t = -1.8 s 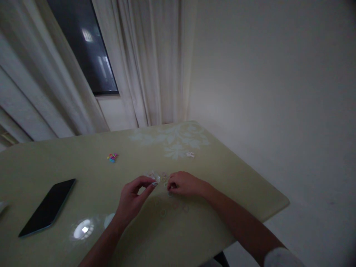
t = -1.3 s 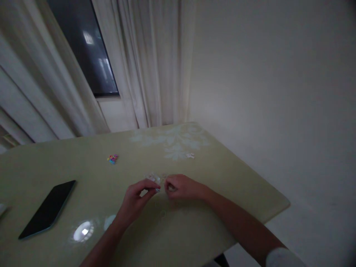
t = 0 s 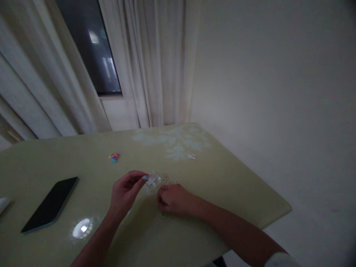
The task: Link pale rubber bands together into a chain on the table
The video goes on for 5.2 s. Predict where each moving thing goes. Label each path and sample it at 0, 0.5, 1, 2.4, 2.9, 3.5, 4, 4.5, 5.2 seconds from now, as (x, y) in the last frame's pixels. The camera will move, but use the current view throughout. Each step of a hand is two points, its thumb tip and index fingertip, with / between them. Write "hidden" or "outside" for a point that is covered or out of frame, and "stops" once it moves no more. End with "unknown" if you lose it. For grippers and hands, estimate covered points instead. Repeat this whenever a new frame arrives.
pale green rubber band: (163, 213) (163, 213) (163, 213) (163, 213) (163, 213) (163, 212) (163, 183) (160, 183) (158, 181)
pale blue rubber band: (146, 178) (157, 187) (157, 183) hidden hidden hidden hidden hidden hidden
left hand: (148, 178)/(147, 177) (158, 188)/(157, 186) (157, 184)/(157, 183) (146, 177)/(148, 171) (152, 183)/(153, 183) (161, 209)/(163, 213) (159, 189)/(161, 187) (157, 185)/(160, 181) (154, 182)/(155, 180)
right hand: (159, 205)/(160, 202) (159, 186)/(160, 187) (160, 180)/(161, 183) (151, 185)/(151, 184) (165, 184)/(164, 182) (167, 193)/(167, 190) (164, 185)/(166, 184) (160, 188)/(163, 187) (178, 185)/(176, 184)

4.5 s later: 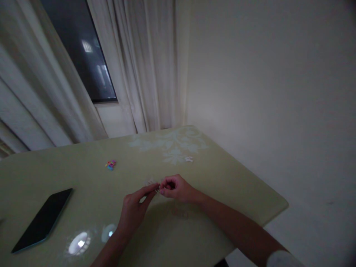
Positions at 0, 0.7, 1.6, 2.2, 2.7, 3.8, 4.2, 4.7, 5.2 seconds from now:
left hand: (155, 191)/(158, 186) (152, 188)/(153, 185) (157, 192)/(159, 191) (155, 192)/(158, 188) (153, 187)/(155, 184) (142, 183)/(144, 180) (141, 183)/(145, 181) (145, 185)/(149, 183) (147, 186)/(147, 183)
right hand: (159, 193)/(162, 192) (177, 188)/(175, 188) (160, 194)/(163, 194) (158, 193)/(160, 190) (157, 187)/(158, 185) (166, 186)/(163, 185) (161, 187)/(161, 185) (154, 185)/(152, 185) (165, 181)/(163, 178)

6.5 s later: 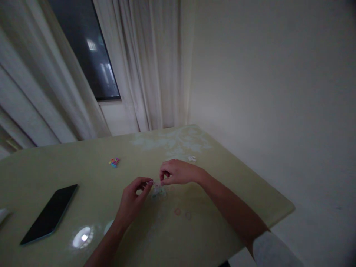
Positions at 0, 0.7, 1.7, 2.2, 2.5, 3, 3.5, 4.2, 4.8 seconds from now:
pale orange rubber band: (177, 211) (177, 211) (177, 211) (177, 211) (177, 211) (177, 211) (177, 211) (172, 213) (158, 184)
pale purple rubber band: (188, 215) (187, 216) (181, 195) (156, 185) (157, 188) hidden hidden hidden hidden
pale pink rubber band: (171, 189) (171, 189) hidden hidden hidden (170, 188) (170, 189) (164, 186) (159, 184)
left hand: (152, 183)/(153, 183) (152, 186)/(158, 185) (155, 187)/(159, 187) (144, 184)/(151, 181) (146, 183)/(151, 178) (147, 183)/(151, 180) (161, 193)/(164, 192) (169, 214)/(171, 218) (159, 186)/(157, 185)
right hand: (161, 185)/(161, 183) (188, 220)/(186, 214) (182, 202)/(179, 199) (157, 184)/(156, 182) (158, 187)/(158, 183) (171, 187)/(169, 185) (172, 190)/(172, 188) (167, 192)/(167, 189) (160, 187)/(161, 183)

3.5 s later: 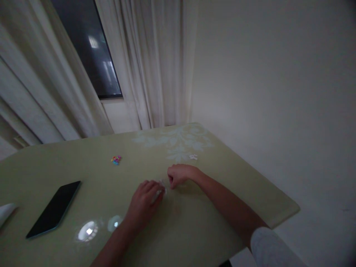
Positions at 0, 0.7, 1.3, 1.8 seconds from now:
pale orange rubber band: (178, 209) (172, 211) (159, 183) (158, 181)
pale pink rubber band: (171, 187) (164, 184) (160, 182) (159, 181)
left hand: (161, 192)/(164, 191) (170, 212)/(172, 216) (159, 184)/(158, 183) (159, 184)/(157, 183)
right hand: (173, 188)/(173, 186) (168, 190)/(168, 188) (161, 185)/(162, 181) (159, 184)/(160, 181)

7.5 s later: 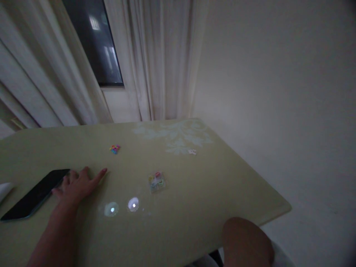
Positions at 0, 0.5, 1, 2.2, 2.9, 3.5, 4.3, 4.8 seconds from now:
small clear plastic box: (157, 182) (157, 182) (157, 180) (158, 182) (160, 178) (194, 149) stops
clear lid with white label: (192, 151) (192, 151) (191, 151) (160, 174) (161, 172) (194, 146) stops
black smartphone: (37, 195) (25, 193) stops
left hand: (105, 170)/(87, 170) (142, 170)/(140, 159) (156, 190)/(159, 171) (156, 189)/(161, 173) (157, 185)/(164, 179) (153, 180)/(158, 179) (164, 193)/(172, 195) (169, 197)/(170, 199)

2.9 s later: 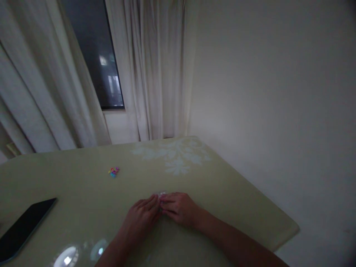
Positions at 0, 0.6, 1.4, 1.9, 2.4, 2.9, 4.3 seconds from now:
small clear plastic box: (161, 202) (194, 167) (196, 167) (196, 167) (196, 167) (196, 167) hidden
clear lid with white label: (161, 195) (193, 164) (196, 164) (196, 164) (196, 164) (196, 164) hidden
left hand: (157, 210)/(165, 203) (153, 205)/(158, 204) (165, 220)/(173, 222) (170, 224)/(172, 227) (166, 212)/(172, 200) (167, 266)/(179, 210) (158, 211)/(165, 201)
right hand: (162, 213)/(158, 209) (198, 171)/(191, 167) (162, 218)/(156, 214) (162, 228)/(156, 215) (162, 207)/(154, 193) outside/(142, 224) (186, 172)/(184, 164)

